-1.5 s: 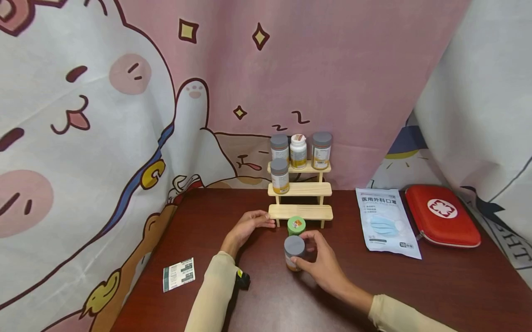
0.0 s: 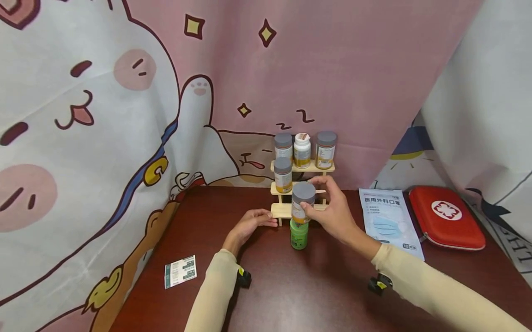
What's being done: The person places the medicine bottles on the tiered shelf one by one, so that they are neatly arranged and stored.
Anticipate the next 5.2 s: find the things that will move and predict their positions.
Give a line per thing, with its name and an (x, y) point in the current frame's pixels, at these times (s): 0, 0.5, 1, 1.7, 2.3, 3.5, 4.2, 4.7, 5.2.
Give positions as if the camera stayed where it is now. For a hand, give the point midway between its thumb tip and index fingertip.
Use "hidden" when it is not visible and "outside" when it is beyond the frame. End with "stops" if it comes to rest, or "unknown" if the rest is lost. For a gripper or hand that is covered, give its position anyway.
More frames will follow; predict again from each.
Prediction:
gray-lidded medicine bottle: (303, 202) (304, 182) (305, 177) stops
green medicine bottle: (299, 233) (299, 233) (299, 233) (299, 233) (299, 233) (299, 232) (299, 233) (298, 233) (304, 220)
right hand: (312, 193) (314, 174) (314, 167) (312, 165) (319, 174) (304, 225) (305, 225) (303, 226) (310, 214)

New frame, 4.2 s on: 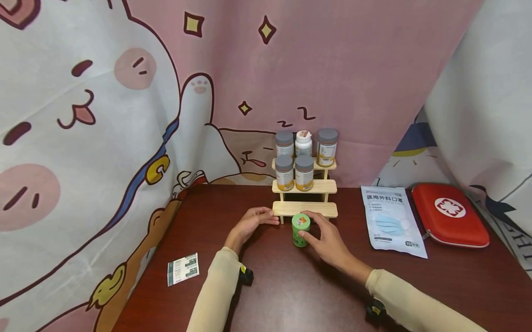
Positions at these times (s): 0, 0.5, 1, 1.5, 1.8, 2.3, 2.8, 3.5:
green medicine bottle: (301, 231) (299, 231) (306, 218) (317, 196) (320, 186) (324, 177) (326, 174) (327, 173)
right hand: (306, 223) (305, 224) (311, 212) (322, 191) (326, 181) (331, 170) (336, 165) (337, 173)

